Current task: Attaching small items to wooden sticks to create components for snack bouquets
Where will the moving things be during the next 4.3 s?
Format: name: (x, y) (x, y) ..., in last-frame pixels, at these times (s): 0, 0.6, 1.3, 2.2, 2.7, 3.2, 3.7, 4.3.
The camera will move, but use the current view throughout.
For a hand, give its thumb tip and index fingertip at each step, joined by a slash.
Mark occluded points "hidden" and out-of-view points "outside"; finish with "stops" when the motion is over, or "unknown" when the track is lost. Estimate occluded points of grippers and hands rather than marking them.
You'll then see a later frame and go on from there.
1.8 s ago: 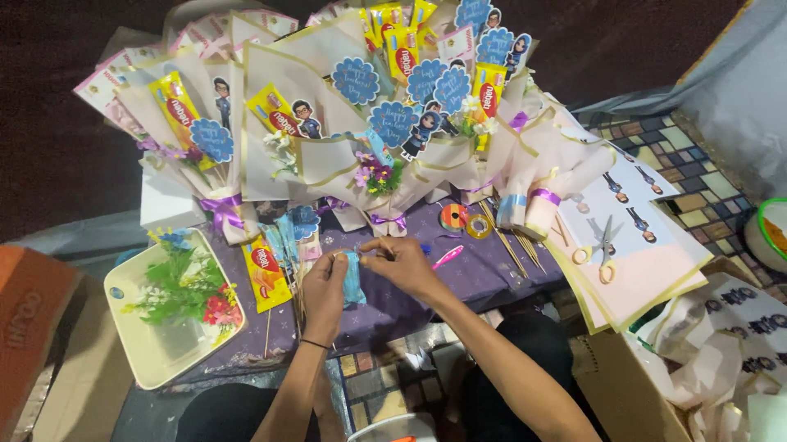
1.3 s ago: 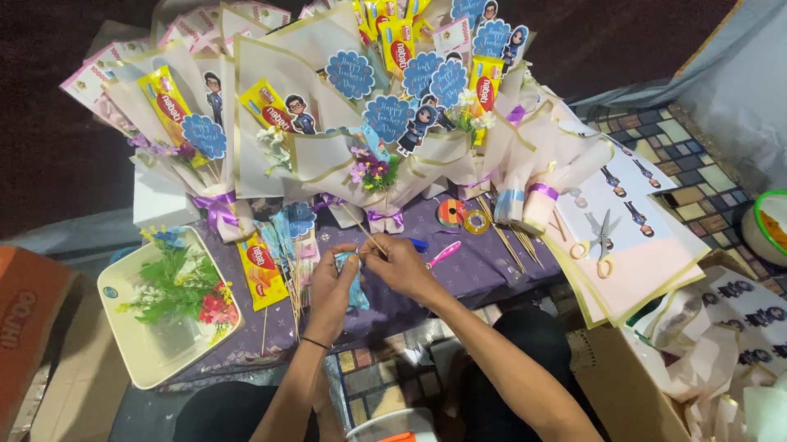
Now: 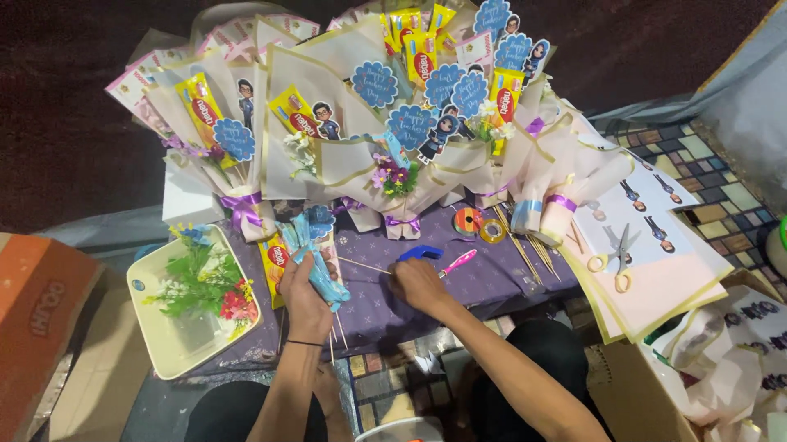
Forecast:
light blue snack packet: (323, 280) (339, 278) (340, 264) (355, 249) (351, 251) (355, 252) (354, 257) (350, 264)
wooden skewer: (366, 266) (383, 247) (376, 252) (381, 238) (375, 243) (375, 238) stops
left hand: (310, 254)/(312, 252) (348, 256)/(338, 246) (339, 250)/(330, 238) (361, 257)/(358, 246) (355, 256)/(343, 248) (360, 254)/(350, 242) (345, 253)/(344, 253) (337, 247)/(344, 247)
right hand: (393, 285)/(401, 284) (383, 261)/(388, 271) (360, 280)/(362, 274) (368, 270)/(372, 268) (367, 269)/(370, 269) (371, 270)/(374, 269) (363, 275)/(368, 269) (368, 274)/(375, 271)

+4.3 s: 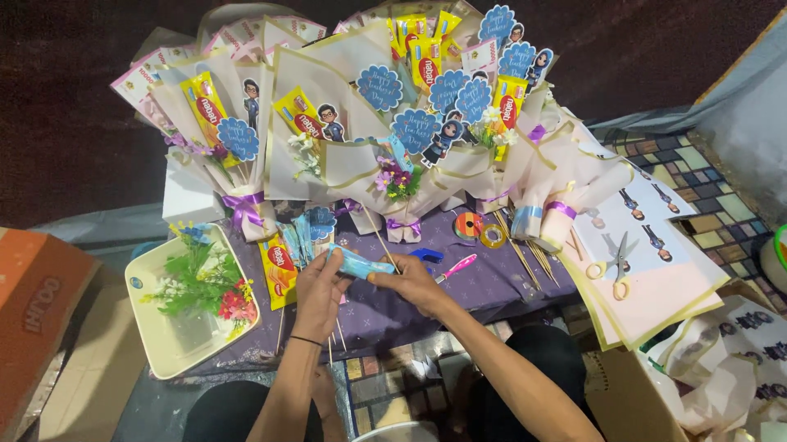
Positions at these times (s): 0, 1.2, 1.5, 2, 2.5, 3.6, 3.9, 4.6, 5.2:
wooden skewer: (381, 241) (389, 235) (388, 237) (391, 237) (391, 242) (360, 256) stops
left hand: (340, 249)/(347, 249) (367, 274)/(361, 271) (366, 267)/(359, 259) (358, 267)/(353, 266) (361, 263)/(356, 250) (335, 249)/(338, 252) (335, 254)/(330, 245) (346, 257)/(331, 239) (331, 256)/(328, 242)
right hand: (370, 277)/(377, 274) (373, 269)/(376, 261) (372, 266)/(373, 255) (379, 262)/(379, 257) (384, 261)/(382, 263) (377, 270)/(380, 289) (372, 274)/(371, 280) (376, 272)/(365, 274) (374, 273)/(364, 268)

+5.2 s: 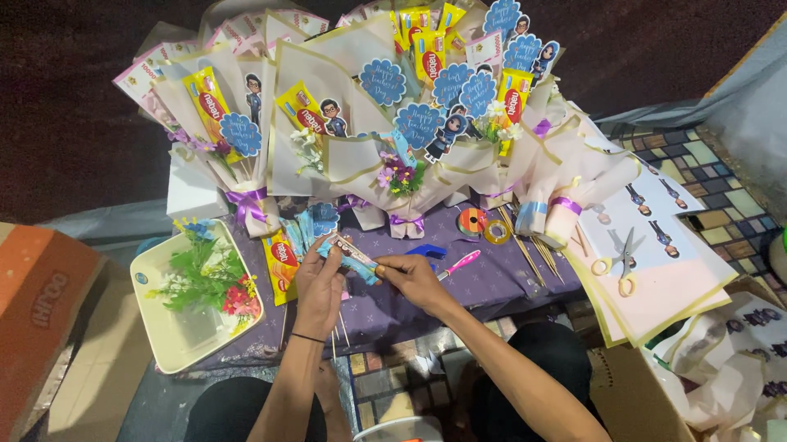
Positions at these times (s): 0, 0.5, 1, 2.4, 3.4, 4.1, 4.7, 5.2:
light blue snack packet: (350, 260) (349, 262) (346, 266) (354, 268) (358, 270) (359, 280) stops
wooden skewer: (359, 253) (359, 255) (356, 259) (361, 259) (363, 260) (364, 269) stops
left hand: (334, 252)/(331, 238) (332, 248)/(332, 234) (330, 246)/(333, 240) (336, 249)/(330, 245) (334, 256)/(333, 253) (339, 267)/(337, 265) (335, 271)/(336, 269) (340, 274)/(337, 272)
right hand: (377, 269)/(367, 264) (378, 271)/(368, 262) (376, 275)/(375, 272) (384, 266)/(380, 265) (386, 263)/(385, 263) (389, 270)/(388, 271) stops

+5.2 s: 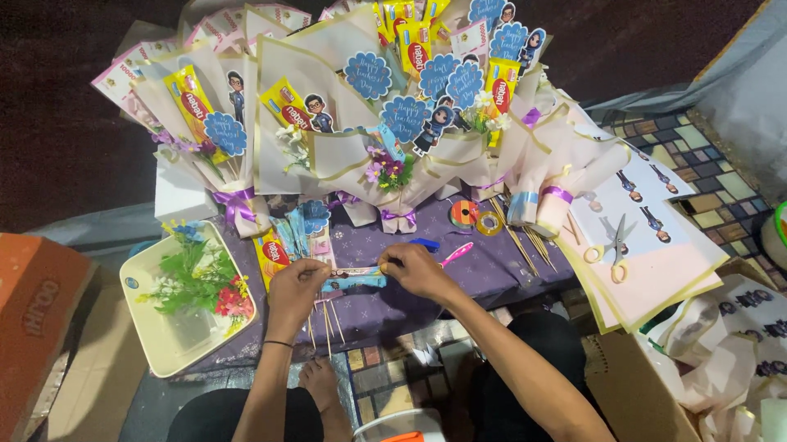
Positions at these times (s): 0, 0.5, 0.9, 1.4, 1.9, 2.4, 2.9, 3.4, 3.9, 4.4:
light blue snack packet: (353, 280) (353, 277) (352, 277) (349, 277) (349, 278) (347, 280) (361, 288) (367, 295) (384, 288) (372, 280)
wooden skewer: (358, 269) (357, 265) (356, 266) (354, 265) (354, 266) (352, 268) (364, 279) (368, 282) (388, 274) (396, 255)
blue tape dispenser: (424, 246) (424, 246) (424, 246) (424, 246) (424, 246) (424, 246) (424, 246) (424, 246) (406, 250) (414, 258)
left hand: (331, 272)/(329, 270) (331, 273)/(326, 263) (328, 271)/(328, 265) (321, 270)/(325, 266) (322, 270)/(321, 268) (319, 269)/(319, 265) (367, 288)/(359, 274) (366, 288)/(368, 288) (384, 280)/(389, 277) (371, 272)/(372, 268)
right hand: (381, 269)/(383, 270) (384, 267)/(383, 268) (381, 266)/(379, 268) (380, 267)/(381, 269) (379, 267)/(379, 269) (376, 269)/(376, 270) (370, 280)/(373, 282) (370, 283)/(375, 285) (401, 266)/(397, 263) (430, 248)/(425, 240)

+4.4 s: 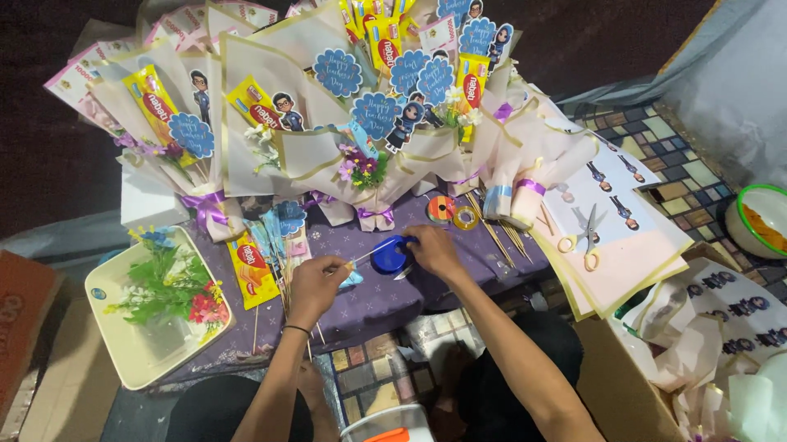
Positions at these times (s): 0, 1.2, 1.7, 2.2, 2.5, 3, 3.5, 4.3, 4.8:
light blue snack packet: (349, 279) (343, 295) (351, 295) (356, 288) (365, 279) (367, 280) (366, 281) (367, 278) (363, 275)
blue tape dispenser: (391, 255) (365, 280) stops
left hand: (347, 271)/(348, 268) (353, 271)/(352, 267) (360, 272)/(360, 270) (362, 272)/(361, 271) (362, 271)/(362, 271) (361, 273)/(363, 275) (360, 272)/(362, 272) stops
right hand: (407, 245)/(402, 236) (391, 266)/(381, 262) (388, 270)/(380, 267) (384, 272)/(385, 270) (384, 278)/(387, 272) (392, 278)/(396, 273) (402, 263)/(397, 258) (388, 266)/(387, 265) (387, 270)/(388, 270)

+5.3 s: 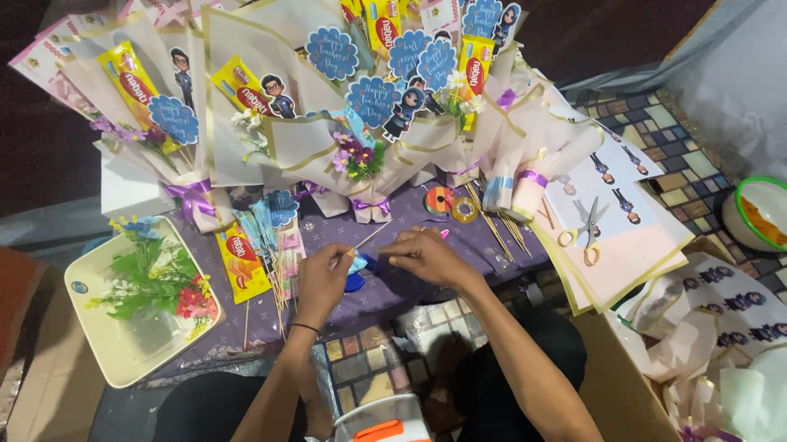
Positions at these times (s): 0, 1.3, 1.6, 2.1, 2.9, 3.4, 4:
light blue snack packet: (357, 264) (364, 275) (365, 276) (365, 277) (363, 273) (359, 270) (353, 284)
wooden skewer: (370, 237) (368, 253) (366, 256) (365, 257) (365, 252) (370, 236) (380, 233)
right hand: (390, 261)/(377, 254) (373, 261)/(372, 234) (372, 262)/(370, 234) (369, 261)/(368, 234) (369, 261)/(367, 236) (371, 256)/(370, 246) (368, 253)/(365, 241)

